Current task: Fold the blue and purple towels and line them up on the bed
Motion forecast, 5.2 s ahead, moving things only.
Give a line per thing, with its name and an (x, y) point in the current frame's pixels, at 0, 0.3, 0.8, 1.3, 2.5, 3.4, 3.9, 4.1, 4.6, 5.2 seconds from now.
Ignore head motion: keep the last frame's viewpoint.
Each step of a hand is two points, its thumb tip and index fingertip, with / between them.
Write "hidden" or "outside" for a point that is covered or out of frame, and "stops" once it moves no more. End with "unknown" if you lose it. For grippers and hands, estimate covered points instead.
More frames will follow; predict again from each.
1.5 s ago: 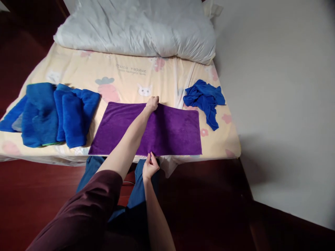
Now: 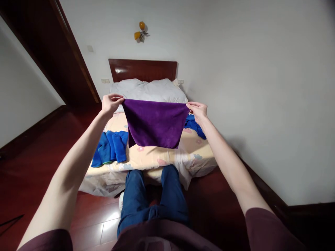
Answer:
purple towel: (155, 123) (156, 125) (157, 140) (154, 132) (152, 148) stops
left hand: (125, 99)/(122, 97) (124, 104)/(121, 102) (124, 125)/(122, 123) unknown
right hand: (185, 103)/(188, 103) (187, 109)/(190, 108) (191, 125)/(193, 123) (175, 115)/(179, 114) (173, 161)/(174, 160) (163, 136)/(164, 138) (164, 134)/(164, 136) stops

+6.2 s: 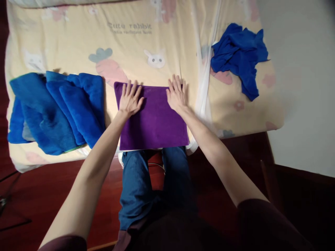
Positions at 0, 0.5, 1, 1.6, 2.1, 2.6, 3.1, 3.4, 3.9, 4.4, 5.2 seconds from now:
left hand: (144, 97)/(140, 85) (142, 98)/(136, 87) (138, 116)/(132, 104) (138, 142)/(134, 128) (126, 150)/(130, 141) (121, 150)/(127, 143) (119, 148)/(124, 139) (120, 148)/(125, 142) (122, 148)/(125, 143) (121, 146)/(123, 141) (119, 138)/(120, 136)
right hand: (166, 92)/(167, 80) (169, 95)/(173, 83) (177, 114)/(180, 101) (175, 133)/(175, 119) (185, 145)/(178, 139) (184, 144)/(178, 139) (189, 140)/(182, 134) (187, 140)/(179, 136) (189, 140)/(182, 134) (186, 137)/(184, 136) (187, 132)/(189, 136)

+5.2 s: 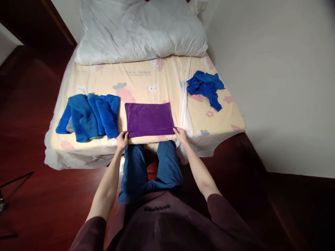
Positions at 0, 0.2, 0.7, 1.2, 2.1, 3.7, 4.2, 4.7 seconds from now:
left hand: (128, 132)/(128, 132) (128, 132)/(128, 132) (127, 130)/(128, 131) (133, 136)/(130, 130) (139, 135)/(143, 129) (129, 132)/(129, 134) (132, 140)/(127, 132) (143, 138)/(143, 130)
right hand: (173, 128)/(176, 133) (173, 128)/(175, 132) (174, 127)/(174, 132) (175, 130)/(176, 124) (165, 134)/(161, 127) (173, 127)/(176, 132) (176, 130)/(180, 123) (166, 136)/(165, 128)

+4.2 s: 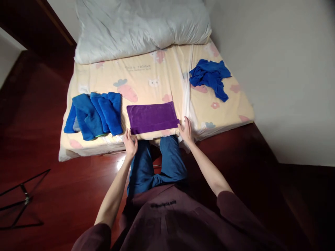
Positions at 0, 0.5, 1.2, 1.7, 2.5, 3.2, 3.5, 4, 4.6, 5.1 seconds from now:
left hand: (136, 136)/(131, 129) (147, 134)/(145, 125) (140, 128)/(145, 123) (139, 135)/(146, 129) (135, 135)/(139, 128) (134, 127)/(135, 124) (133, 126)/(135, 124) (134, 125)/(135, 123) (139, 137)/(141, 129) (141, 131)/(143, 123)
right hand: (179, 124)/(183, 116) (169, 130)/(168, 123) (172, 123)/(168, 118) (174, 129)/(170, 127) (173, 128)/(171, 123) (173, 121)/(173, 118) (173, 120)/(173, 117) (171, 119)/(173, 117) (174, 128)/(172, 121) (169, 127)/(165, 119)

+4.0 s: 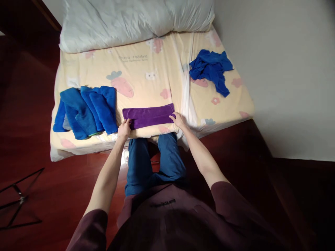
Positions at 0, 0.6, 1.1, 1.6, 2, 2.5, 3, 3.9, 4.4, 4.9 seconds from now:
purple towel: (149, 116) (149, 116) (149, 116) (149, 117) (151, 125) (152, 122) (153, 121) (152, 119) (150, 122) (150, 123)
left hand: (130, 123)/(132, 121) (136, 136)/(138, 127) (138, 130)/(140, 121) (134, 128)/(140, 120) (133, 137)/(140, 130) (130, 128)/(130, 122) (128, 122)/(128, 119) (147, 128)/(147, 118) (136, 134)/(132, 125) (136, 121)/(135, 126)
right hand: (170, 116)/(171, 114) (173, 126)/(170, 118) (168, 124)/(163, 116) (171, 122)/(163, 116) (171, 129)/(166, 125) (172, 120)/(172, 116) (172, 116)/(173, 116) (164, 125)/(161, 117) (170, 115)/(167, 111) (168, 123)/(164, 117)

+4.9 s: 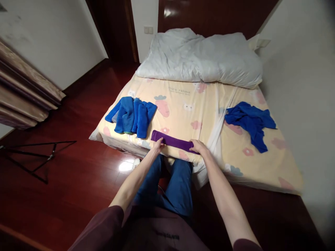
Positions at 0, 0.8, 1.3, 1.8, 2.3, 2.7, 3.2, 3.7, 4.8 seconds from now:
purple towel: (174, 142) (176, 134) (161, 114) (140, 113) (140, 117) (142, 122) (141, 126) (140, 122) (127, 130)
left hand: (164, 135)/(161, 139) (167, 126)/(164, 123) (153, 104)/(154, 99) (122, 103)/(123, 96) (121, 104)/(123, 100) (124, 110)/(126, 106) (126, 112)/(127, 109) (126, 107)/(124, 101) (191, 146)/(190, 146)
right hand: (190, 149)/(189, 143) (188, 149)/(188, 143) (155, 135)/(158, 130) (129, 131)/(131, 125) (128, 129)/(131, 123) (132, 131)/(133, 126) (134, 131)/(135, 129) unknown

